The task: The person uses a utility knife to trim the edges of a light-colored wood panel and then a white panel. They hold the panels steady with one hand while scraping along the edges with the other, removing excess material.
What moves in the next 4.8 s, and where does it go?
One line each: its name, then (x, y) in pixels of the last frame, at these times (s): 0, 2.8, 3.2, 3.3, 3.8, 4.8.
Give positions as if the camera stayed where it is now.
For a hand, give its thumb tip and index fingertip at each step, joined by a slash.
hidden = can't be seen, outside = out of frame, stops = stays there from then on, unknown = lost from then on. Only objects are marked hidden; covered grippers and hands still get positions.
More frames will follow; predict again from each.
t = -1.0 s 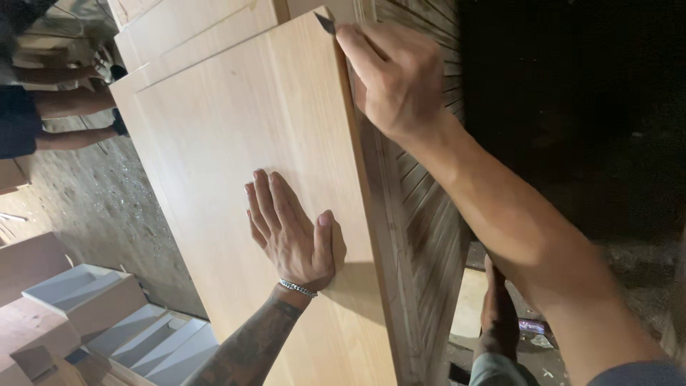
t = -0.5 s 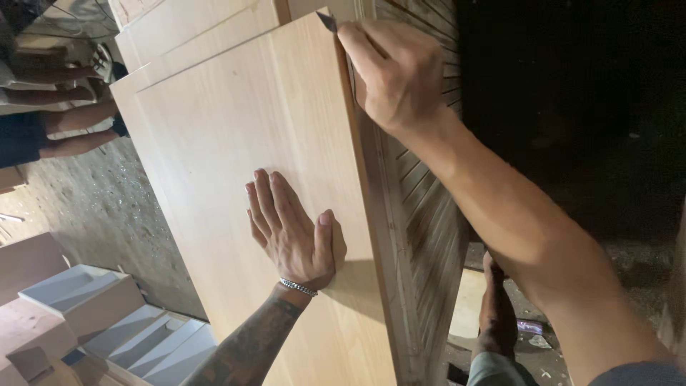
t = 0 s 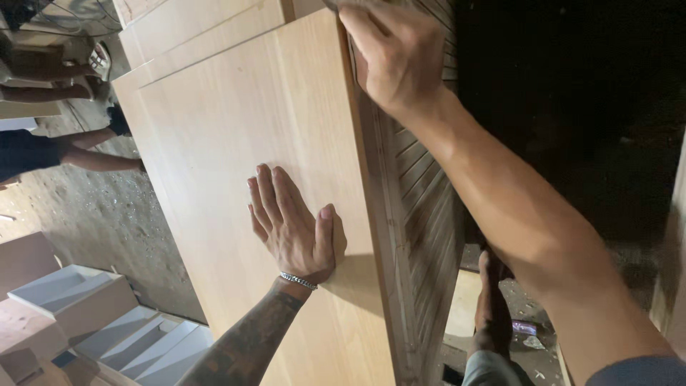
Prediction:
small utility knife blade: (333, 5) hidden (349, 75) (349, 89) (367, 194) (387, 285)
left hand: (325, 209)/(272, 171) (323, 205)/(269, 169) (326, 205)/(271, 169) (326, 205)/(271, 169) (327, 204)/(273, 169) outside/(323, 356)

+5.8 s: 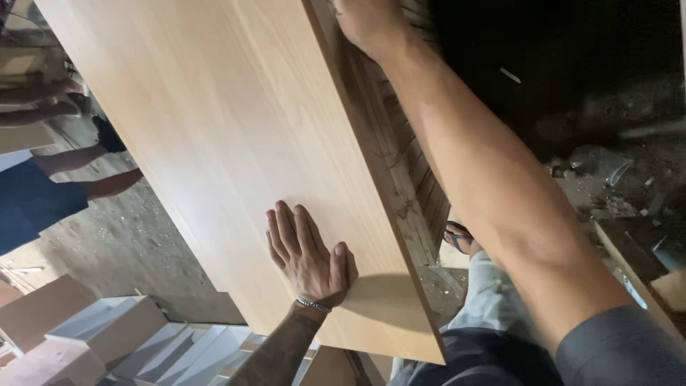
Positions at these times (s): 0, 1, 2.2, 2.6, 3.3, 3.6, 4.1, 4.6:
small utility knife blade: (360, 131) (381, 193) (441, 339) (445, 345) (445, 334) (446, 348) (484, 344) (519, 356)
left hand: (340, 243)/(295, 206) (340, 241)/(294, 206) (338, 232)/(293, 206) (335, 226)/(288, 201) (338, 227)/(294, 200) (335, 222)/(291, 198) (336, 241)/(295, 215) (446, 373)/(425, 340)

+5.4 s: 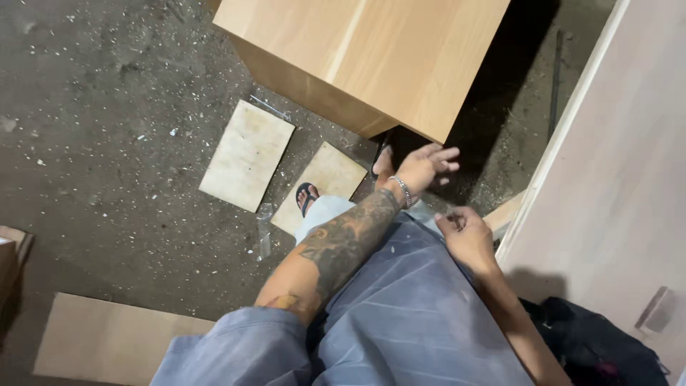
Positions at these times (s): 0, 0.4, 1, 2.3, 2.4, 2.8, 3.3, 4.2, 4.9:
small utility knife blade: (450, 219) (443, 214) (436, 178) (438, 178) (442, 173) (422, 102) (387, 68) outside outside
left hand: (443, 166)/(439, 149) (446, 123)/(435, 128) (309, 31)/(288, 56) (206, 22)/(237, 31) (210, 31)/(236, 37) (317, 99)/(324, 98) (392, 134)/(409, 142) (321, 220)/(318, 224) (325, 228)/(327, 229)
right hand: (441, 219)/(450, 217) (452, 214)/(451, 215) (445, 181)/(438, 182) (443, 182)/(442, 195) (448, 176)/(443, 178) (431, 102)/(424, 104) (400, 66)/(393, 69) outside outside

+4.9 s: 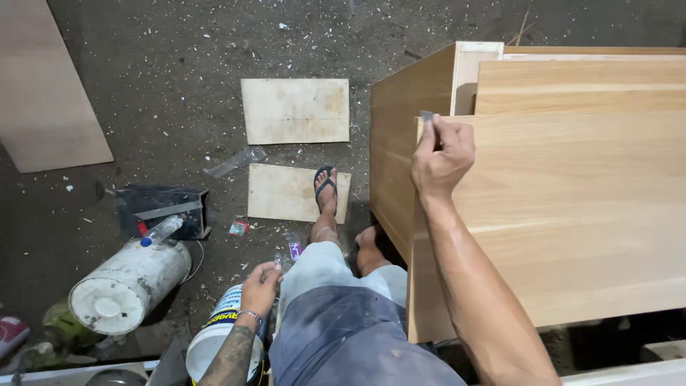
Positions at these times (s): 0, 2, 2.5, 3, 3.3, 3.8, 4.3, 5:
small utility knife blade: (429, 118) hidden hidden hidden hidden outside (586, 238) (464, 269)
panel with wood-grain and white faces: (584, 220) outside outside (595, 200) (575, 228) (579, 218) (583, 212) (552, 211)
left hand: (278, 268)/(277, 266) outside (465, 230)/(425, 168) (391, 215)/(377, 226) (383, 220)/(364, 224) (624, 291)/(623, 257) (379, 282)/(357, 280) (413, 302)/(395, 287)
right hand: (435, 122)/(436, 116) outside unknown

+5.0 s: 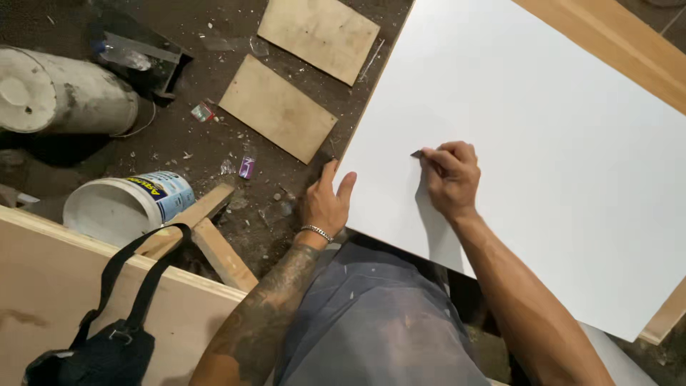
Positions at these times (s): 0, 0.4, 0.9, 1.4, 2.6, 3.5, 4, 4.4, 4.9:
small utility knife blade: (420, 154) (440, 143) (431, 153) (437, 151) (470, 117) (615, 274) outside outside outside
left hand: (352, 174)/(341, 165) (351, 173)/(339, 165) (349, 171)/(338, 163) (353, 173)/(340, 164) (352, 171)/(341, 163) (478, 205)/(446, 167) (646, 221)/(638, 180) (647, 223)/(648, 183) (648, 223)/(650, 183)
right hand: (426, 151)/(423, 150) (442, 146)/(443, 149) (440, 146)/(440, 156) (438, 158)/(438, 163) (472, 119)/(470, 129) (610, 278)/(612, 272) outside outside outside

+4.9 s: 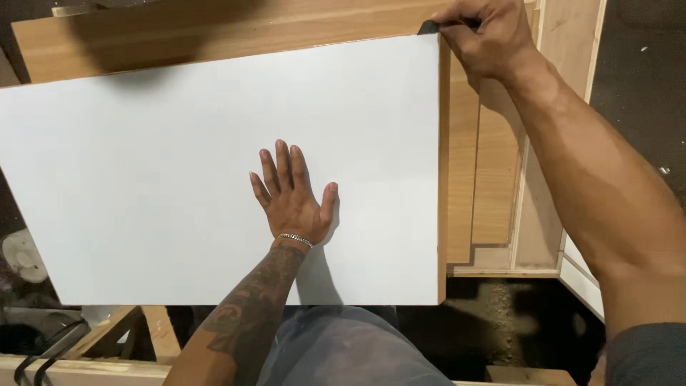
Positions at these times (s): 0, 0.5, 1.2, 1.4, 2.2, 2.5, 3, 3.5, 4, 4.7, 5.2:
small utility knife blade: (430, 28) (425, 37) (429, 39) (430, 34) (430, 35) (433, 39) (431, 36) (431, 56) (429, 96) (433, 163) (435, 199)
right hand: (448, 23)/(434, 19) (446, 26)/(425, 31) (443, 26)/(433, 34) (448, 21)/(438, 22) (450, 21)/(433, 26) (449, 27)/(438, 30) (455, 29)/(436, 28) (454, 56)/(437, 46) (450, 93)/(434, 90) (447, 159)/(436, 159) (448, 195)/(438, 197)

